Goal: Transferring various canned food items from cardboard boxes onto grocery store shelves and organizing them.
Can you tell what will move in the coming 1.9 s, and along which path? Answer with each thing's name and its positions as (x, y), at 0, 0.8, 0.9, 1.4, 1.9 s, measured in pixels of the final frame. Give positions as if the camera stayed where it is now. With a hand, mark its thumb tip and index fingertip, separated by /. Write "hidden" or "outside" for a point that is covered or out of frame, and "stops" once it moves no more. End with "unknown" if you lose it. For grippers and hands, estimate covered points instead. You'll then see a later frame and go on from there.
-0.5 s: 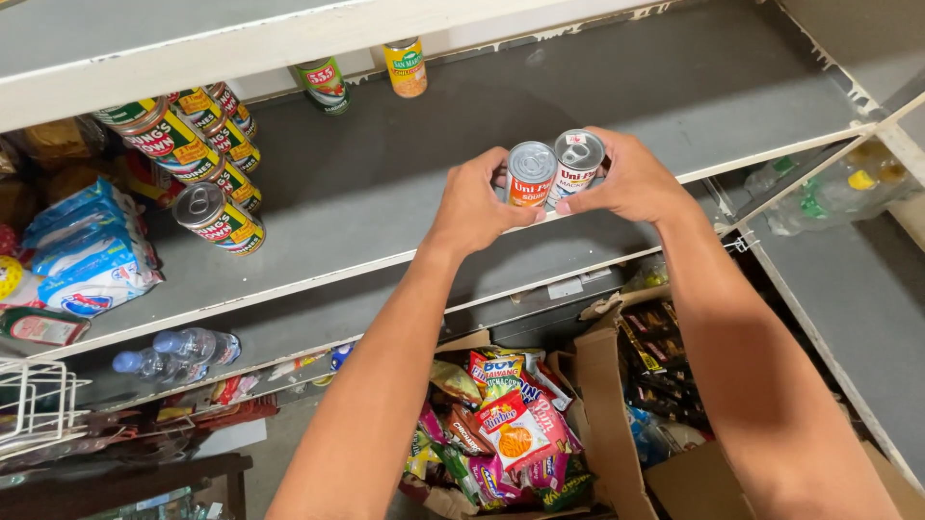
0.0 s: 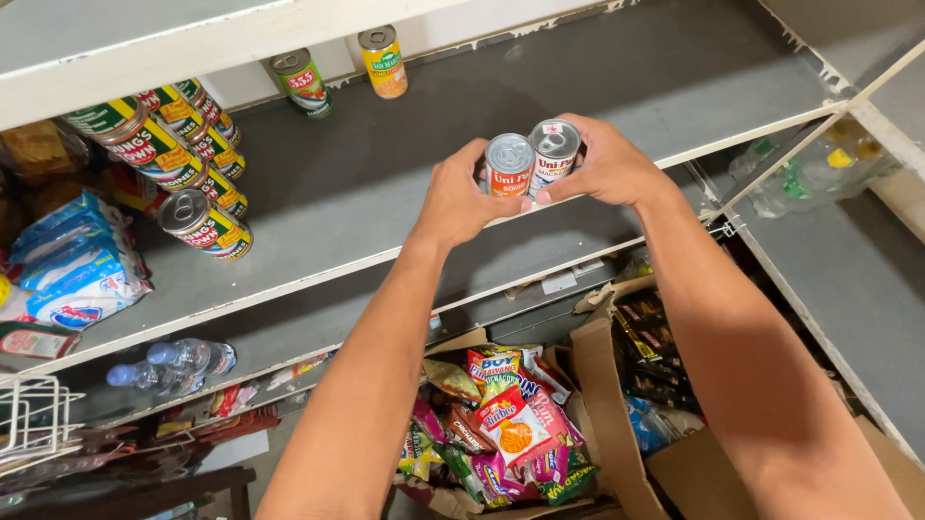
orange Uni-Pak can: (509, 166) (513, 159) (512, 158) (500, 140) (471, 58)
white Uni-Pak can: (552, 156) (558, 151) (557, 151) (548, 137) (510, 59)
left hand: (527, 206)/(505, 164) (528, 201)/(502, 161) (529, 199)/(505, 161) (518, 172)/(485, 126) (483, 91)/(453, 53)
right hand: (544, 200)/(534, 143) (548, 193)/(538, 144) (548, 191)/(538, 143) (536, 177)/(542, 120) (502, 89)/(527, 38)

